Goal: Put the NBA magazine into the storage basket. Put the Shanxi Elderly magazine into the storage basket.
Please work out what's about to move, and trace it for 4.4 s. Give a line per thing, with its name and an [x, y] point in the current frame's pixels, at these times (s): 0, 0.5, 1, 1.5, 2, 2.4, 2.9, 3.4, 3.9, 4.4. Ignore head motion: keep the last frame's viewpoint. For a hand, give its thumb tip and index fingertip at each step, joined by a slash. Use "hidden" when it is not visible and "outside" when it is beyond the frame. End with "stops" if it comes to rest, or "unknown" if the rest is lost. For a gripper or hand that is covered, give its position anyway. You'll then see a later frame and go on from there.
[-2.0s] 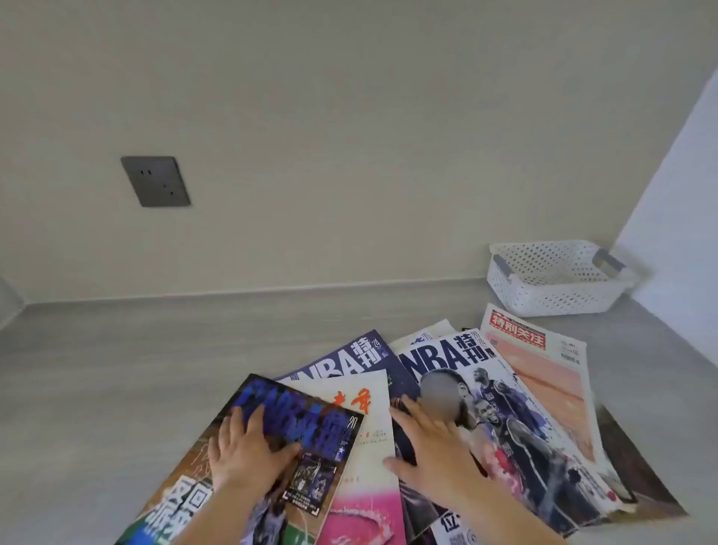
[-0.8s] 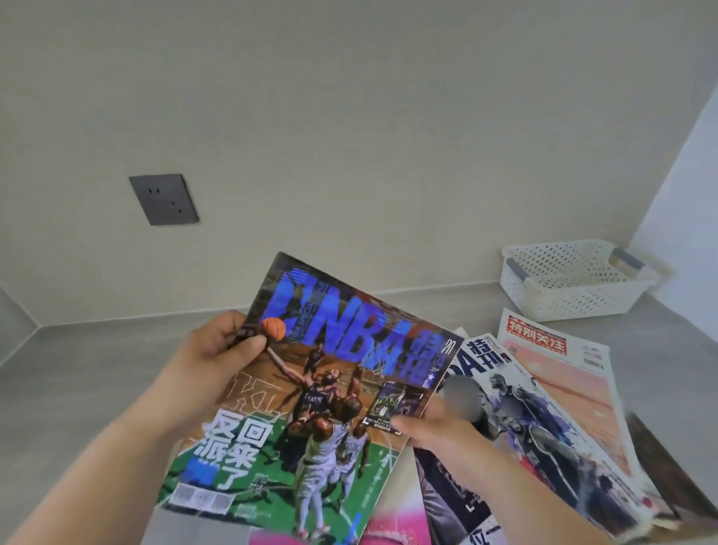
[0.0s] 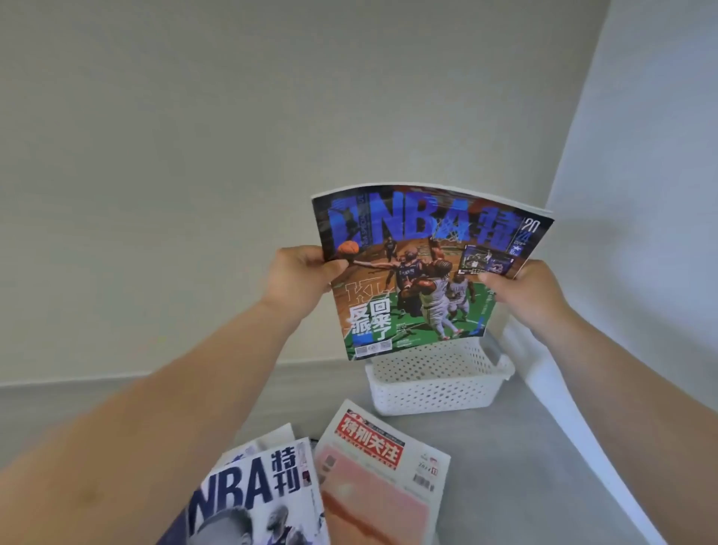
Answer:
NBA magazine with green and brown court cover: [417, 275] [434, 288] [426, 296] [423, 294] [428, 299] stops
Shanxi Elderly magazine with pink cover: outside outside outside outside outside outside outside hidden [74, 520] [449, 269]
left hand: [344, 260]/[345, 252] [380, 276]/[379, 270] [377, 285]/[371, 280] [369, 290]/[363, 292] [221, 461]/[226, 468] outside outside outside [100, 384]/[109, 370] [360, 259]/[360, 246]
right hand: [475, 273]/[470, 266] [471, 294]/[469, 291] [466, 298]/[477, 290] [458, 302]/[464, 287] [375, 414]/[371, 410] outside outside outside [326, 469]/[316, 467] [500, 302]/[492, 302]

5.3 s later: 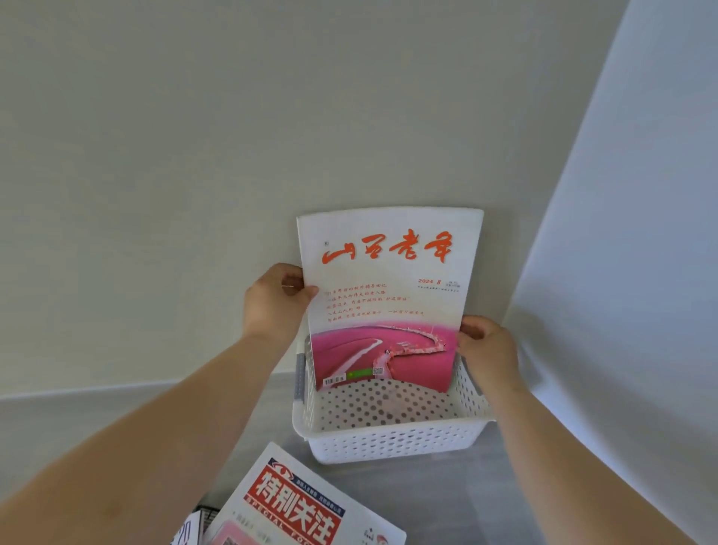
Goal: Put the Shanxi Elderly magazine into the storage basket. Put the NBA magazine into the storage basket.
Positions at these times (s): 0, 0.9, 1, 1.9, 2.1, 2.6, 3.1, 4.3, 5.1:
Shanxi Elderly magazine with pink cover: [387, 306] [376, 306] [366, 313] [322, 346] [322, 346] [322, 346] [322, 346] [322, 346] hidden
navy NBA magazine with Wolves player: outside outside outside outside outside outside outside [406, 283] [387, 304]
left hand: [310, 283]/[306, 274] [248, 346]/[259, 332] [193, 402]/[209, 389] outside outside outside outside [332, 262]/[333, 249] [313, 292]/[317, 287]
right hand: [452, 328]/[444, 319] [428, 355]/[431, 313] [399, 395]/[410, 341] outside outside outside outside [477, 290]/[479, 303] [449, 313]/[448, 323]

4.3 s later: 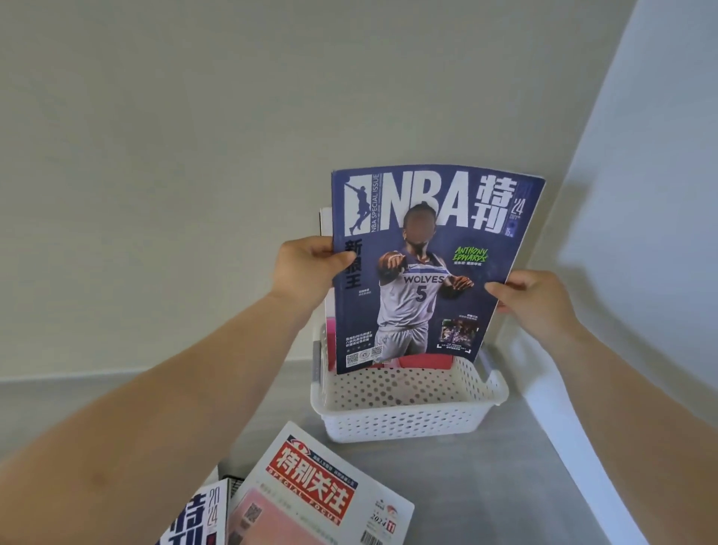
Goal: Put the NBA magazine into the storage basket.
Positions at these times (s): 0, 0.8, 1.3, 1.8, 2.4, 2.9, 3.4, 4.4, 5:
navy NBA magazine with Wolves player: [417, 275] [399, 295] [399, 290] [394, 303] [337, 339] stops
white NBA magazine with large 3: [200, 519] [200, 519] [200, 519] [200, 519] [200, 519] outside outside [386, 245] [400, 300]
left hand: [349, 255]/[351, 243] [330, 283]/[333, 279] [322, 272]/[324, 266] [239, 348]/[245, 338] outside outside outside [250, 236]/[263, 218] [328, 287]/[336, 277]
right hand: [483, 283]/[485, 295] [456, 305]/[455, 314] [440, 311]/[449, 281] [438, 355]/[453, 317] outside outside outside [475, 276]/[465, 285] [462, 313]/[457, 309]

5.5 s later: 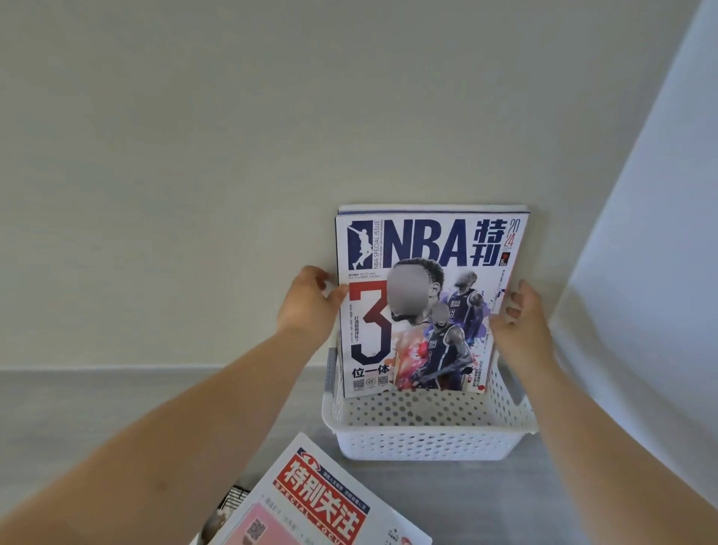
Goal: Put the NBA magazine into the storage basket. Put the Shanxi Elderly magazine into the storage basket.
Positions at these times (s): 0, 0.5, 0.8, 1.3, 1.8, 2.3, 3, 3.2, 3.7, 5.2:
Shanxi Elderly magazine with forest cover: outside outside outside outside outside outside hidden hidden hidden [428, 308]
left hand: [342, 282]/[328, 278] [346, 287]/[331, 296] [303, 346]/[294, 312] outside outside outside outside outside outside [343, 276]/[331, 260]
right hand: [488, 314]/[505, 278] [478, 314]/[483, 278] [480, 374]/[504, 327] outside outside outside outside outside [268, 455]/[205, 501] [482, 324]/[494, 290]

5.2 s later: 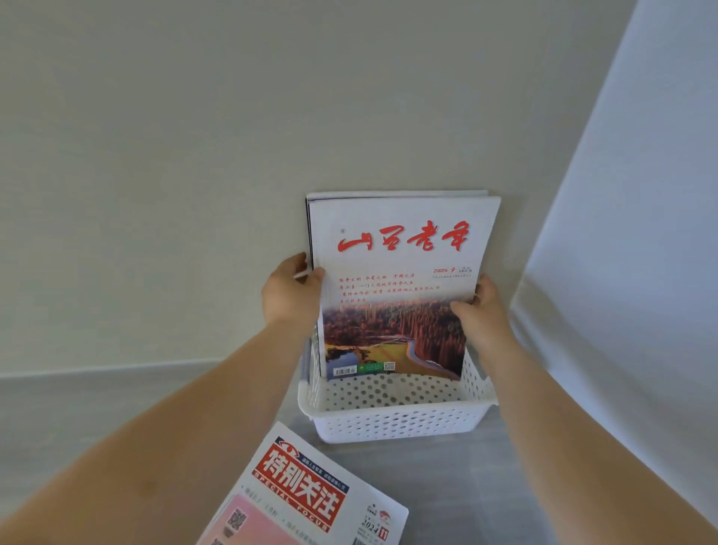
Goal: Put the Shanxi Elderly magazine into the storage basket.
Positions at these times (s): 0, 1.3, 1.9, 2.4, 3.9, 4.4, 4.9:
Shanxi Elderly magazine with forest cover: [398, 292] [362, 320] [362, 320] [362, 320] [362, 320] hidden hidden
Shanxi Elderly magazine with purple street cover: hidden outside outside hidden [378, 310] [391, 298] [386, 301]
left hand: [313, 264]/[301, 248] outside outside outside [301, 287]/[289, 284] [313, 270]/[292, 233] [303, 308]/[297, 279]
right hand: [450, 305]/[461, 272] outside outside outside [455, 306]/[447, 309] [454, 304]/[494, 275] [435, 308]/[447, 269]

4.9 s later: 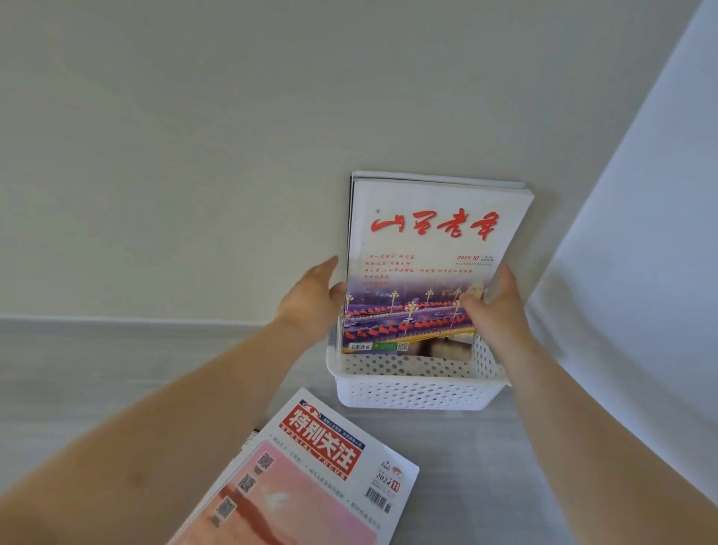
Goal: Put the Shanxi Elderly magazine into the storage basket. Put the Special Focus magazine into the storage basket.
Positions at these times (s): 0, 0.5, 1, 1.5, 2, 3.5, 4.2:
Shanxi Elderly magazine with purple street cover: [424, 275] [398, 304] stops
Special Focus magazine with peach cover: [297, 494] [297, 494] outside [301, 517] [413, 283] [413, 283] [384, 307]
left hand: [339, 279]/[333, 252] outside/[193, 491] outside/[212, 502] outside/[159, 533] [309, 316]/[297, 303] [355, 282]/[344, 290] outside
right hand: [460, 291]/[476, 256] outside/[347, 482] outside outside [483, 317]/[473, 306] [448, 309]/[463, 278] outside/[249, 516]

